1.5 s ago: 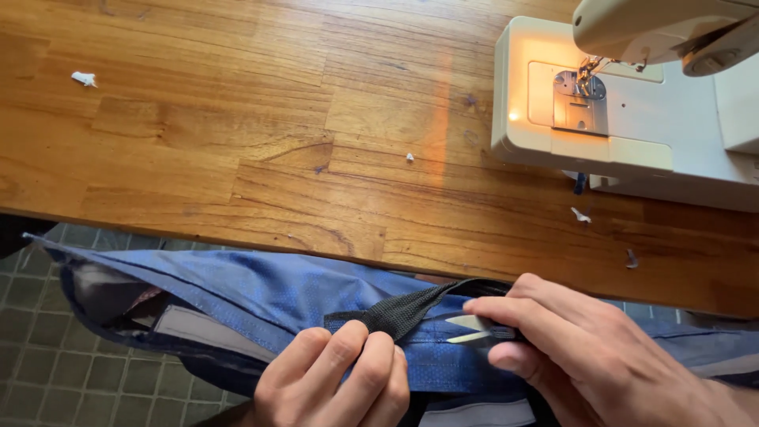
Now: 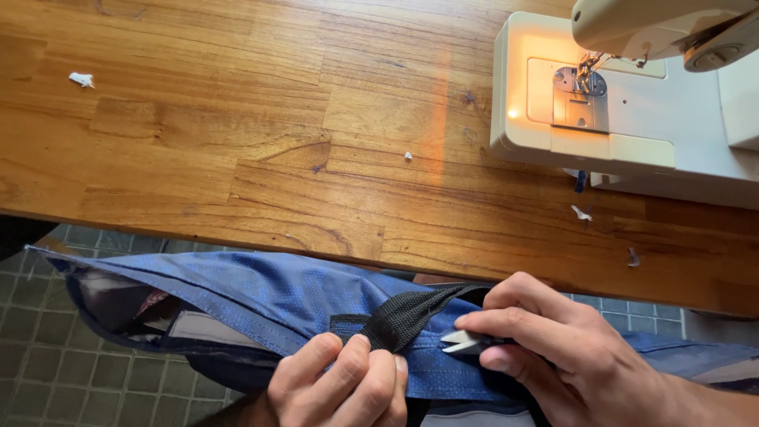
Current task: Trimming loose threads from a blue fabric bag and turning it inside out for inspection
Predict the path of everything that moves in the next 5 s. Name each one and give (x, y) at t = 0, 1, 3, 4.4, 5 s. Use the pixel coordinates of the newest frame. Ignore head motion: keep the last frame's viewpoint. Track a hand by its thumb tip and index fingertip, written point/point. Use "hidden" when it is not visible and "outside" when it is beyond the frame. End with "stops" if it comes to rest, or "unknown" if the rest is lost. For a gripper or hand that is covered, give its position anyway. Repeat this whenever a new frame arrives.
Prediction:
blue fabric bag with black handles: (320, 330) (317, 329) (307, 367) (428, 340) (410, 336)
blue-handled thread snips: (477, 342) (469, 339) hidden (597, 293) (606, 354)
left hand: (397, 355)/(390, 373) (402, 357)/(389, 371) (179, 351)/(198, 333) (401, 238)/(390, 254) (360, 305)/(320, 321)

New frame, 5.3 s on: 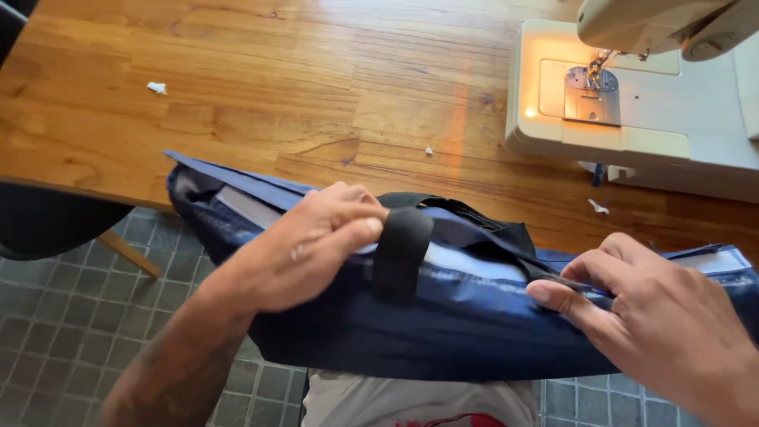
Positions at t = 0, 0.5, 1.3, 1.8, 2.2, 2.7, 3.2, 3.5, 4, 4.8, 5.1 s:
blue fabric bag with black handles: (439, 297) (444, 294) (464, 292) (464, 281) (451, 279) (454, 274) (459, 268) (443, 270) (431, 263) (444, 262) (422, 282)
blue-handled thread snips: (589, 289) (604, 295) (647, 281) (691, 266) (655, 285) (663, 347) (636, 391) (637, 303) (654, 254) (668, 260) (720, 267)
left hand: (379, 222)/(377, 257) (397, 237)/(397, 231) (378, 382)/(388, 394) (363, 322)/(327, 249) (387, 305)/(391, 269) (389, 315)/(386, 294) (363, 298)/(391, 281) (352, 254)/(369, 236) (360, 268)/(407, 254) (443, 359)/(440, 214) (335, 319)/(338, 202)
right hand: (539, 294)/(570, 286) (551, 295)/(579, 279) (590, 262)/(564, 195) (625, 328)/(569, 272) (604, 291)/(616, 269) (634, 321)/(645, 318) (628, 330)/(648, 359) (615, 299)/(584, 233) (621, 268)/(595, 229) (632, 269)/(617, 248) (651, 300)/(678, 251)

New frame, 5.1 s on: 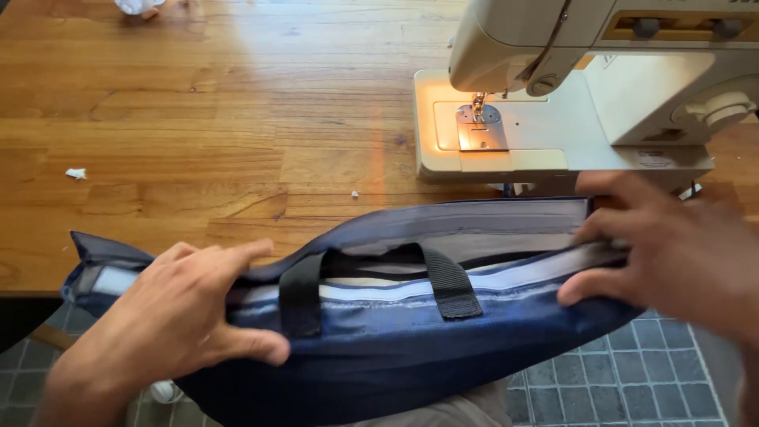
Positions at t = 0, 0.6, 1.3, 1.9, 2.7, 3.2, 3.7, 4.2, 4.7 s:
blue fabric bag with black handles: (368, 314) (141, 173) (133, 183) (188, 158) (163, 145) (117, 121) (78, 154) (195, 171) (182, 175)
blue-handled thread snips: (611, 253) (515, 244) (426, 235) (309, 130) hidden hidden hidden hidden hidden
left hand: (279, 370)/(270, 253) (54, 360)/(67, 330) (116, 375)/(81, 336) outside outside outside outside (150, 396)/(131, 357) (59, 228)/(11, 193)
right hand: (565, 293)/(579, 244) (487, 95)/(520, 9) (441, 241)/(450, 238) (329, 134)/(294, 108) (275, 19)/(297, 4) (307, 159)/(304, 149) unknown

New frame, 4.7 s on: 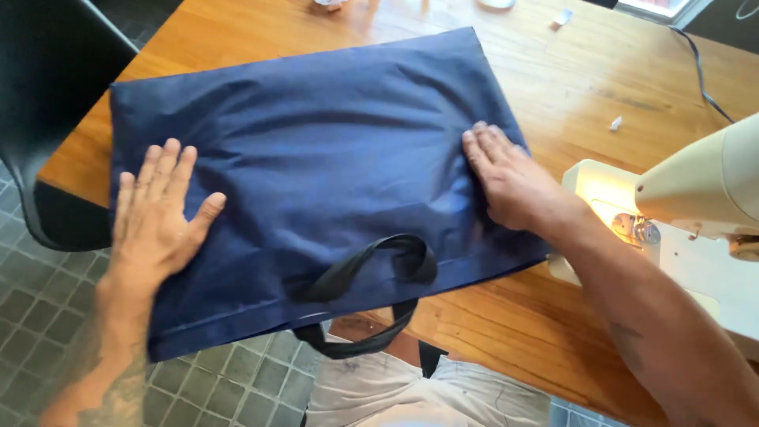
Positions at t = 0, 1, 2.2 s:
left hand: (222, 202)/(192, 156) (316, 112)/(268, 81) (352, 330)/(363, 272)
right hand: (499, 192)/(468, 136) (461, 198)/(429, 164) (533, 326)/(531, 305)

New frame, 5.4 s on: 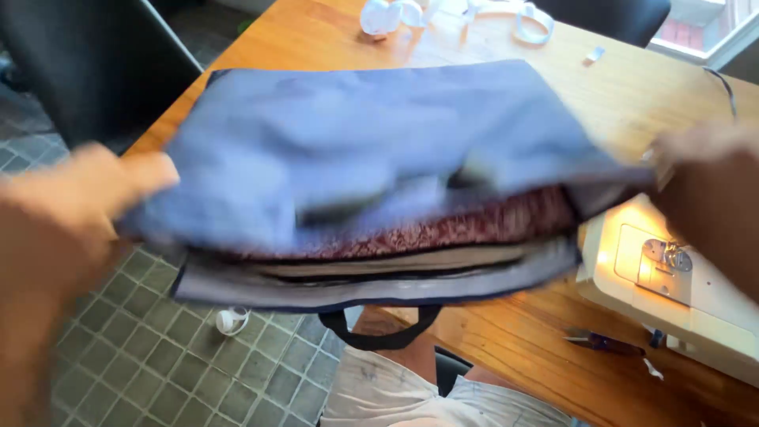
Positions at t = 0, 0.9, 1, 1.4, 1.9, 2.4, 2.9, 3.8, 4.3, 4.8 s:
blue fabric bag with black handles: (379, 178) (387, 199) (386, 190) (380, 188) (368, 170) (365, 174) (372, 169) stops
left hand: (139, 219)/(169, 190) (312, 181)/(286, 111) (300, 165)/(271, 106) (260, 109)/(246, 84) (293, 146)/(280, 106) (360, 280)/(364, 241) (342, 305)/(359, 297) (349, 292)/(342, 302) (394, 304)/(392, 318) (390, 310)/(388, 291)

